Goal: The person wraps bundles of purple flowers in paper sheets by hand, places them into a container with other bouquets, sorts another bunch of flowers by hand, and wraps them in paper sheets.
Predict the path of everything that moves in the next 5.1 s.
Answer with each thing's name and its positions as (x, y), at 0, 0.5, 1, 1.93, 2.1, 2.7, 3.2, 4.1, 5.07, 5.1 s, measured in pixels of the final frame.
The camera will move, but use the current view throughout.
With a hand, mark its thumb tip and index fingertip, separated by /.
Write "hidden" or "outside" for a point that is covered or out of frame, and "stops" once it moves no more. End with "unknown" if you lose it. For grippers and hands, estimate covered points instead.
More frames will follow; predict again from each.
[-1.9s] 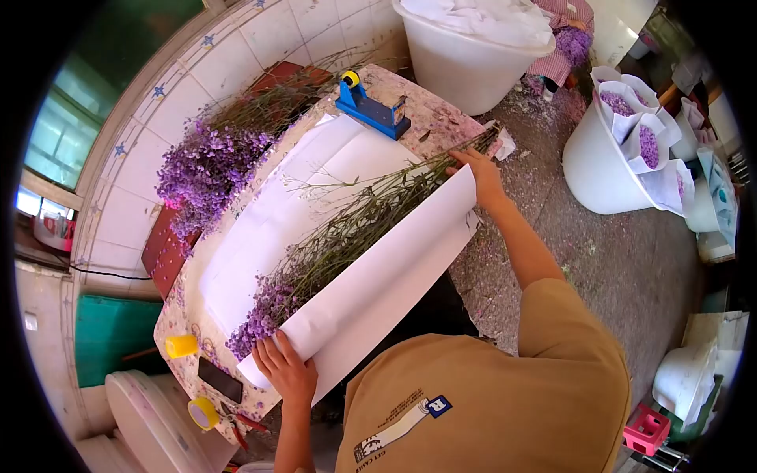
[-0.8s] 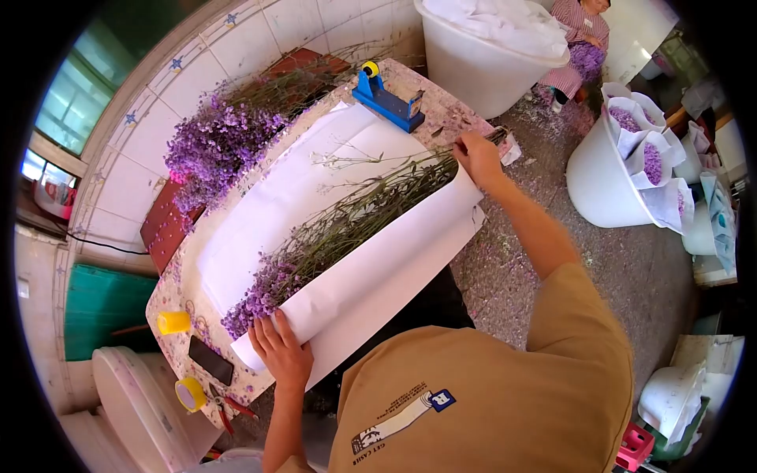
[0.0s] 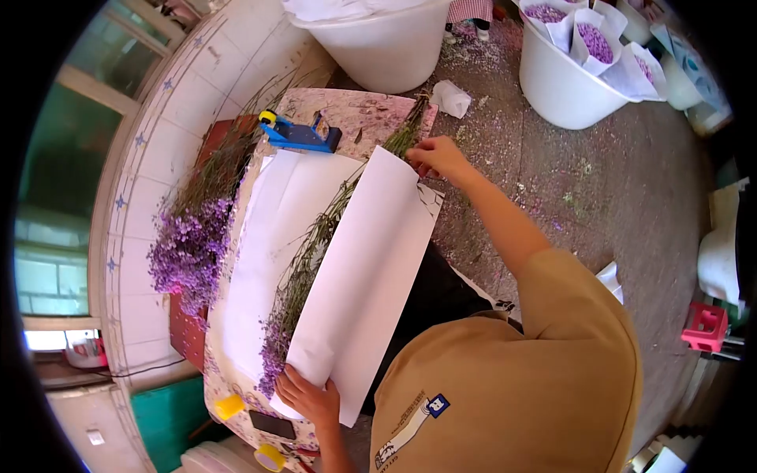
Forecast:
bunch of purple flowers: (312, 251) (317, 242) (312, 248) (296, 244) (294, 245) (289, 260) (291, 284) (240, 344) (262, 345) (261, 346)
white wrapping paper sheet: (355, 272) (359, 267) (356, 264) (338, 257) (337, 257) (339, 255) (330, 282) (282, 320) (296, 333) (297, 334)
left hand: (320, 381)/(286, 366) (323, 377)/(289, 367) (322, 373)/(288, 359) (320, 373)/(281, 358) (320, 373)/(280, 358) (318, 373)/(280, 359) (315, 375)/(275, 355) (293, 372)/(247, 346) (298, 378)/(264, 358) (298, 378)/(264, 357)
right hand: (413, 155)/(415, 161) (414, 168)/(417, 165) (442, 127)/(438, 125) (407, 139)/(396, 124) (397, 135)/(388, 121) (401, 142)/(398, 136) (465, 129)/(452, 91) (292, 342)/(250, 322) (317, 336)/(271, 343) (315, 336)/(270, 342)

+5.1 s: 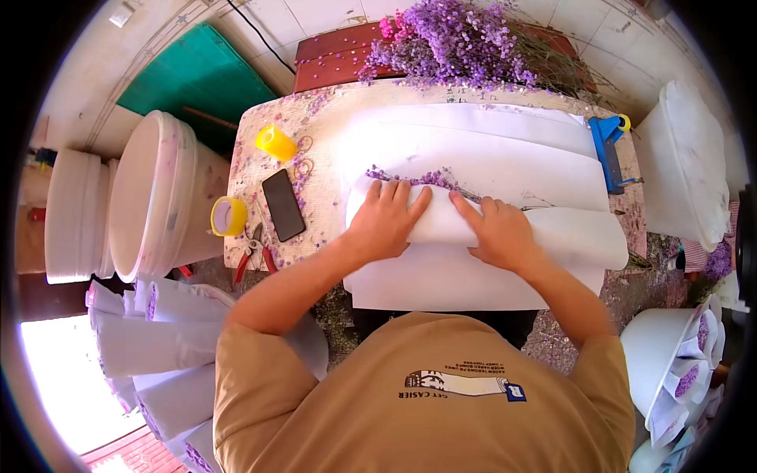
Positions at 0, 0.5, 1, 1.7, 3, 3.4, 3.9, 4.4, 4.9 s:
bunch of purple flowers: (435, 180) (648, 240) (659, 223) (660, 231) (661, 230) (662, 228) (663, 229) (667, 262) hidden
white wrapping paper sheet: (479, 227) (491, 213) (499, 194) (504, 195) (486, 190) (491, 187) (494, 191) (499, 205) (478, 241)
left hand: (408, 235)/(427, 190) (415, 247)/(437, 174) (415, 204)/(436, 160) (416, 198)/(422, 155) (415, 202)/(419, 158) (417, 202)/(419, 167) (416, 206)/(424, 158) (418, 221)/(428, 166) (431, 252)/(431, 205)
right hand: (474, 244)/(456, 195) (482, 220)/(458, 199) (485, 213)/(472, 161) (482, 212)/(468, 160) (480, 211)/(466, 154) (481, 210)/(473, 169) (478, 211)/(473, 165) (478, 234)/(476, 173) (485, 259)/(468, 234)

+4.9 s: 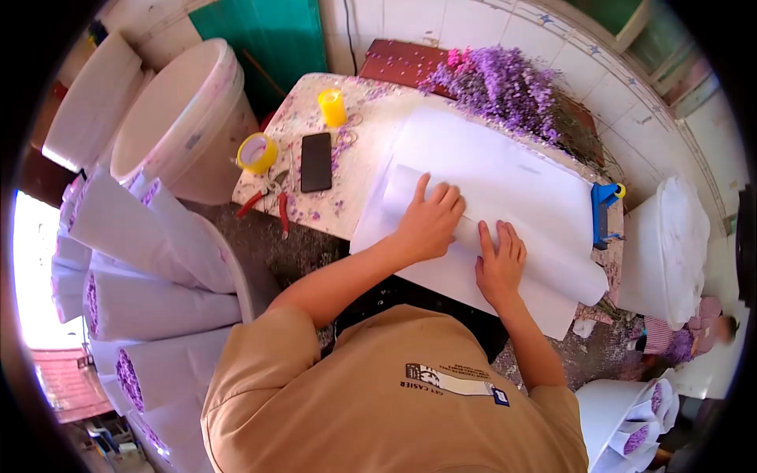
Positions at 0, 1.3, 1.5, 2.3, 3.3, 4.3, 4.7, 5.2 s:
white wrapping paper sheet: (491, 234) (463, 241) (464, 239) (471, 236) (475, 234) (528, 253) (530, 253) (507, 240)
left hand: (448, 234)/(464, 191) (457, 262)/(461, 219) (458, 261)/(461, 218) (458, 262)/(464, 215) (463, 253)/(466, 206) (449, 259)/(483, 215) stops
right hand: (488, 256)/(485, 224) (474, 268)/(475, 203) (475, 266)/(475, 202) (474, 265)/(476, 202) (479, 261)/(474, 201) (625, 220)/(621, 230) (614, 253)/(610, 259) (588, 242)/(580, 253)

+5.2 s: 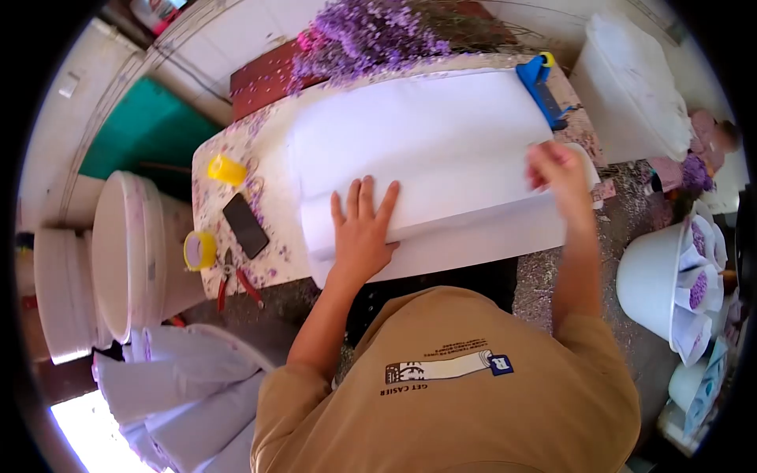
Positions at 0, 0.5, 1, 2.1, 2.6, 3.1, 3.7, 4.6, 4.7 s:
white wrapping paper sheet: (444, 193) (454, 188) (484, 186) (427, 204) (427, 202) (451, 190) (484, 173) (445, 178) (446, 178)
left hand: (396, 242)/(396, 185) (411, 206)/(385, 176) (396, 198)/(389, 173) (305, 234)/(312, 234) (305, 234)/(312, 232) (335, 233)/(321, 215) (435, 193)/(432, 155) (503, 208)/(514, 168) (505, 208)/(519, 169)
right hand: (531, 146)/(530, 163) (460, 253)/(474, 242) (568, 89)/(569, 98) (324, 235)/(339, 243) (315, 234)/(327, 205) (444, 208)/(415, 145) (481, 190)/(455, 151) (522, 187)/(527, 160) (514, 202)/(523, 161)

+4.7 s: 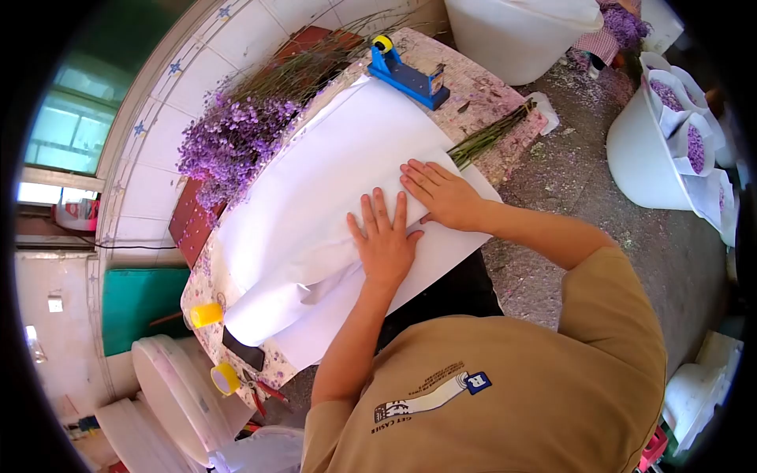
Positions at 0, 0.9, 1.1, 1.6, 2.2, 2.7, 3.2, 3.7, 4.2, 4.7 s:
bunch of purple flowers: (487, 136) (493, 115) (496, 121) (521, 75) (522, 74) (522, 66) (525, 86) (522, 204) (487, 241) (449, 276)
white wrapping paper sheet: (343, 248) (333, 231) (324, 241) (341, 185) (378, 154) (387, 157) (348, 217) (333, 250) (318, 271) (451, 276)
left hand: (419, 232)/(403, 193) (386, 209)/(411, 184) (405, 197)/(388, 153) (440, 140)/(433, 124) (450, 128)/(451, 120) (451, 126)/(448, 105) (462, 141)/(443, 103) (450, 237)/(452, 198) (293, 301)/(298, 283) (463, 352)/(448, 295)
right hand: (427, 219)/(407, 179) (431, 173)/(401, 149) (436, 181)/(417, 163) (424, 54)/(429, 56) (468, 117)/(466, 118) (460, 89)/(459, 91) (459, 101)/(460, 84) (491, 207)/(461, 170) (334, 281)/(302, 248) (471, 327)/(474, 252)

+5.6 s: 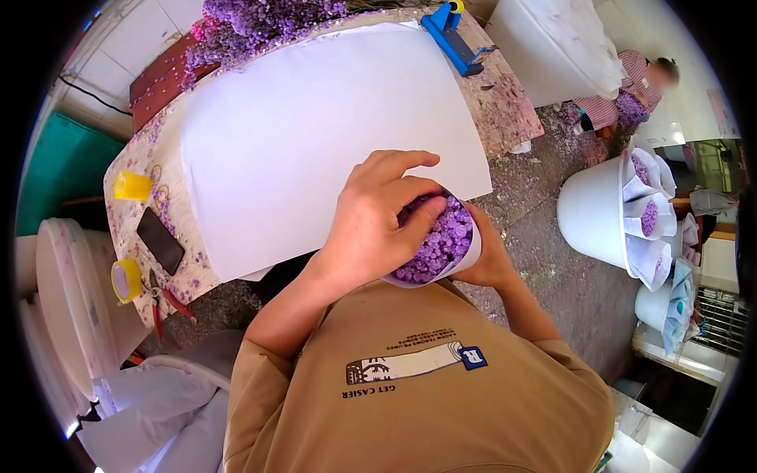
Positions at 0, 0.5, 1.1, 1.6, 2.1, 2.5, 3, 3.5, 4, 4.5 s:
bunch of purple flowers: (438, 240) (432, 249) (418, 240) (426, 230) (425, 225) (414, 233) (414, 230) (413, 227) (418, 243) (419, 238)
white wrapping paper sheet: (455, 260) (454, 254) (418, 244) (456, 255) (456, 251) stops
left hand: (433, 208)/(435, 193) (421, 211)/(420, 205) (321, 204)/(308, 194) (392, 239)/(397, 227) (398, 247)/(400, 237) (371, 240)/(378, 232) (385, 257)/(385, 248) (391, 262)/(392, 254) (409, 207)/(407, 198) (412, 203)/(407, 199)

